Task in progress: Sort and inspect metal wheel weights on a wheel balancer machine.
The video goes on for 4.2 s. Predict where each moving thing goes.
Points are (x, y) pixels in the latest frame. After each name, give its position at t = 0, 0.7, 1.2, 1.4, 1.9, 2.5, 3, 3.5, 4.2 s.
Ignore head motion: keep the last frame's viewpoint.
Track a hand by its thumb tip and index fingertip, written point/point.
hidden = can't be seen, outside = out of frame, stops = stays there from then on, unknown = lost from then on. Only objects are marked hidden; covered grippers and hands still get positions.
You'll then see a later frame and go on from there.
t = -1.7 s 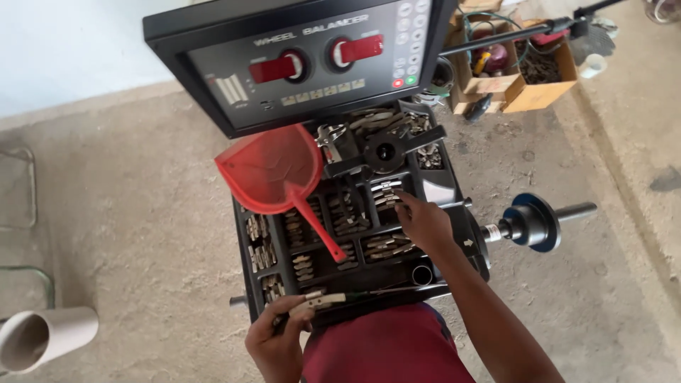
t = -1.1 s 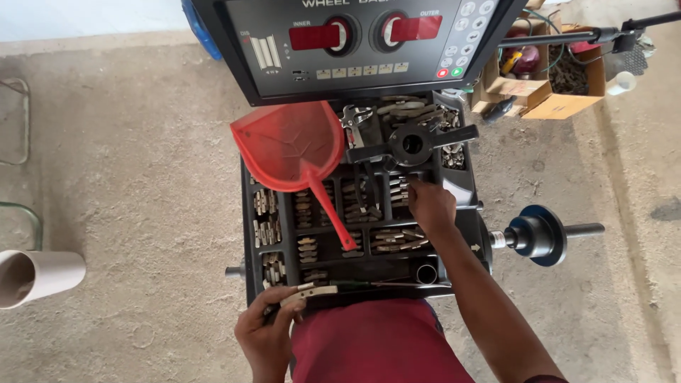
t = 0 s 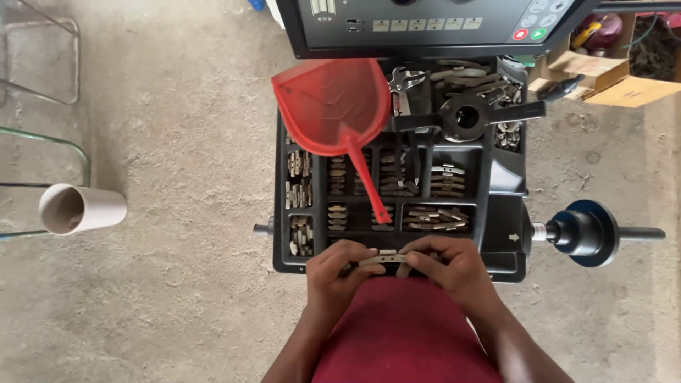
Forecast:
long pale wheel weight: (385, 259) (404, 247) (371, 237) (372, 238) (370, 239) (370, 239) (384, 243) (398, 261) (369, 243)
small bunch of wheel weights: (349, 267) (356, 258) (345, 258) (348, 258) (343, 258) (344, 259) (353, 257) (365, 276) (356, 264)
curved grey wheel weight: (405, 268) (423, 255) (436, 244) (440, 249) (438, 234) (457, 234) (446, 231) (401, 240) (429, 221)
left hand: (379, 262)/(369, 253) (330, 227)/(378, 230) (354, 242)/(364, 245) (351, 244)/(362, 245) (349, 245)/(360, 247) (349, 244)/(360, 246) (366, 249)/(374, 242) (370, 247)/(384, 252) (357, 242)/(363, 242)
right hand: (413, 256)/(403, 252) (440, 228)/(431, 230) (461, 218)/(413, 204) (464, 243)/(414, 203) (453, 223)/(436, 211) (468, 235)/(458, 207) (462, 229)/(454, 218) (424, 237)/(416, 228) (432, 226)/(424, 223)

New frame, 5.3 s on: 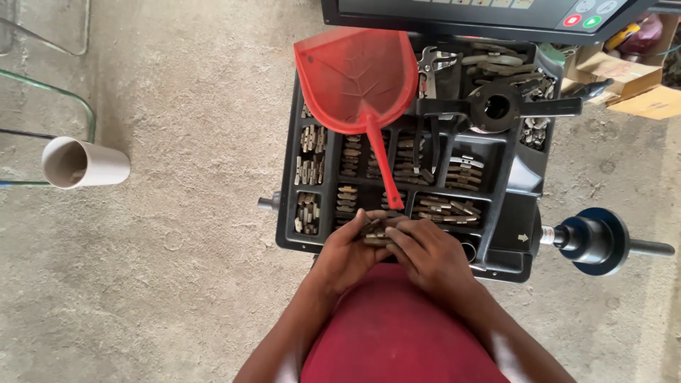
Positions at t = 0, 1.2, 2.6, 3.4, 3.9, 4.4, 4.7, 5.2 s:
small bunch of wheel weights: (373, 229) (407, 227) (387, 244) (368, 247) (364, 240) (373, 234) (359, 228) (351, 237)
curved grey wheel weight: (380, 242) (472, 235) (425, 252) (463, 161) (460, 156) (460, 156) (460, 156) hidden
silver clip-on wheel weight: hidden hidden hidden hidden hidden (373, 255) (428, 229) (467, 162)
left hand: (358, 210)/(388, 214) (437, 229)/(444, 226) (405, 245)/(407, 245) (360, 232)/(380, 228) (351, 223)/(378, 216) (363, 229)/(387, 215) (359, 227)/(376, 215) (350, 237)/(365, 232)
right hand: (392, 249)/(391, 230) (486, 239)/(501, 233) (430, 251)/(431, 232) (468, 159)/(466, 155) (462, 175)/(462, 169) (392, 251)/(395, 239) (440, 229)/(438, 220) (478, 149)/(480, 145)

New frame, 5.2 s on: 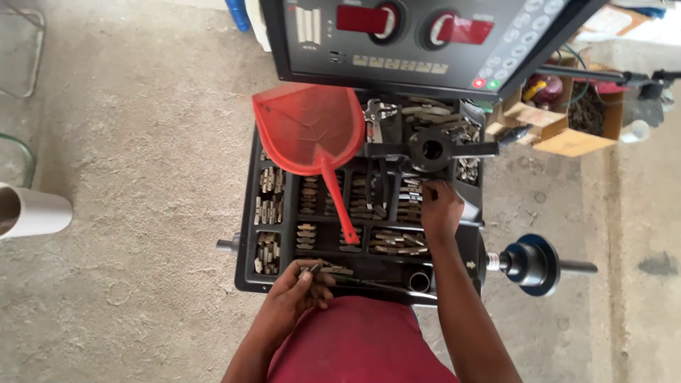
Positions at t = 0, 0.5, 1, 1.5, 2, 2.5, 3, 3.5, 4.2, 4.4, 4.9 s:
small bunch of wheel weights: (310, 270) (312, 268) (333, 270) (338, 279) (339, 272) (334, 279) (344, 276) (350, 271) hidden hidden hidden
dull grey wheel weight: hidden hidden hidden (347, 276) (400, 269) (418, 221) (411, 217) (411, 217) hidden hidden hidden
grey clip-on wheel weight: hidden hidden hidden hidden hidden hidden hidden (371, 275) (407, 267) (417, 222) (413, 209)
left hand: (308, 270)/(323, 265) (312, 267)/(327, 262) (322, 269)/(344, 254) (338, 272)/(353, 252) (335, 275)/(346, 258) (324, 274)/(342, 262) (342, 269)/(342, 266) (350, 260)/(355, 264) (353, 283)/(355, 269) (340, 278)/(341, 258) (335, 277)/(338, 259)
right hand: (424, 186)/(425, 182) (427, 187)/(425, 179) (371, 271)/(365, 255) (356, 279)/(351, 262) (393, 268)/(392, 261) (417, 223)/(416, 220) (413, 241)/(410, 240) (388, 273)/(380, 270) (391, 271)/(389, 268) (421, 222)/(422, 219) (413, 210)/(413, 211)

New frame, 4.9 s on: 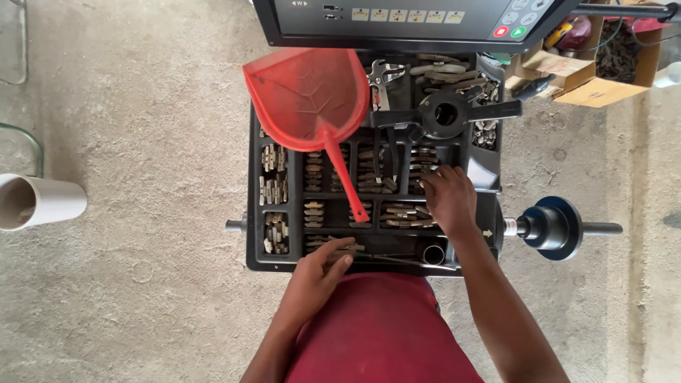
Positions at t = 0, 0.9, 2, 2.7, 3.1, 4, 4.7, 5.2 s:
left hand: (348, 258)/(349, 239) (347, 260)/(349, 241) (343, 269)/(344, 249) (344, 274)/(344, 254) (343, 279)/(341, 259) (322, 241)/(337, 221) (331, 241)/(348, 247) (346, 234)/(364, 243)
right hand: (427, 180)/(428, 181) (451, 183)/(447, 175) (451, 167)/(446, 159) (452, 160)/(443, 154) (464, 165)/(458, 157) (448, 228)/(446, 216) (384, 252)/(388, 239) (425, 219)/(431, 216)

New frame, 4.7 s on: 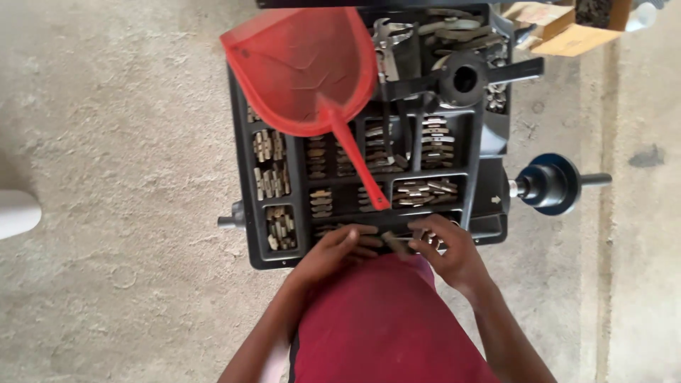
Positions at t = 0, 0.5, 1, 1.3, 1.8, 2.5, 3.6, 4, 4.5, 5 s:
handful of tarnished wheel weights: hidden (363, 243) (366, 245) (371, 243) (384, 240) (376, 239) (371, 239) (371, 239) (375, 239) (383, 235)
left hand: (356, 232)/(372, 236) (369, 222)/(385, 229) (372, 221)/(389, 230) (376, 216)/(395, 224) (386, 207)/(410, 224) (377, 219)/(393, 225) (371, 215)/(392, 225) (369, 211)/(391, 222) (380, 218)/(396, 223) (378, 205)/(404, 214)
right hand: (414, 238)/(416, 224) (445, 197)/(451, 194) (415, 200)/(416, 189) (420, 197)/(417, 186) (422, 199)/(421, 191) (407, 192)/(421, 193) (422, 198)/(424, 194) (418, 201)/(421, 196) (422, 210)/(421, 197) (450, 222)/(449, 209)

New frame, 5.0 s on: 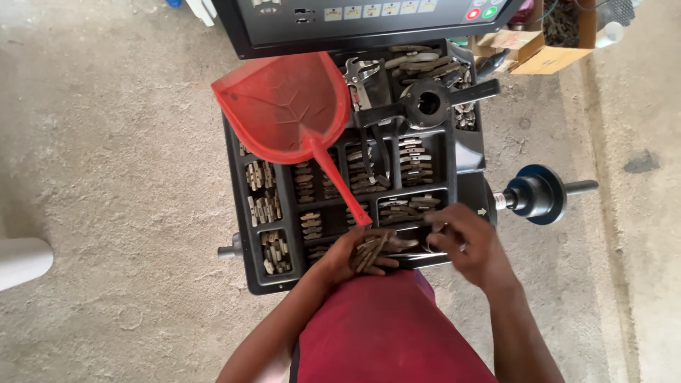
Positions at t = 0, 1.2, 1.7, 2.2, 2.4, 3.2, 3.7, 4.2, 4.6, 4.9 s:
handful of tarnished wheel weights: (370, 251) (365, 255) (377, 258) (377, 260) (377, 257) (415, 242) (398, 268) (397, 246) (458, 238) (477, 251)
slim grey wheel weight: hidden hidden hidden hidden hidden hidden (420, 218) (458, 224) (514, 259) (538, 268)
left hand: (363, 222)/(391, 230) (365, 229)/(385, 237) (378, 231)/(397, 245) (387, 235)/(395, 238) (390, 236)/(395, 234) (434, 244)/(434, 235) (416, 266)/(423, 241) (421, 259)/(420, 244) (483, 256)/(487, 216) (508, 262)/(514, 246)
right hand: (428, 234)/(427, 221) (437, 219)/(437, 211) (434, 228)/(436, 227) (397, 255)/(393, 237) (393, 254)/(397, 244) (453, 221)/(445, 211) (423, 231)/(431, 219) (475, 220)/(465, 218) (505, 233)/(495, 230) (548, 252)/(530, 243)

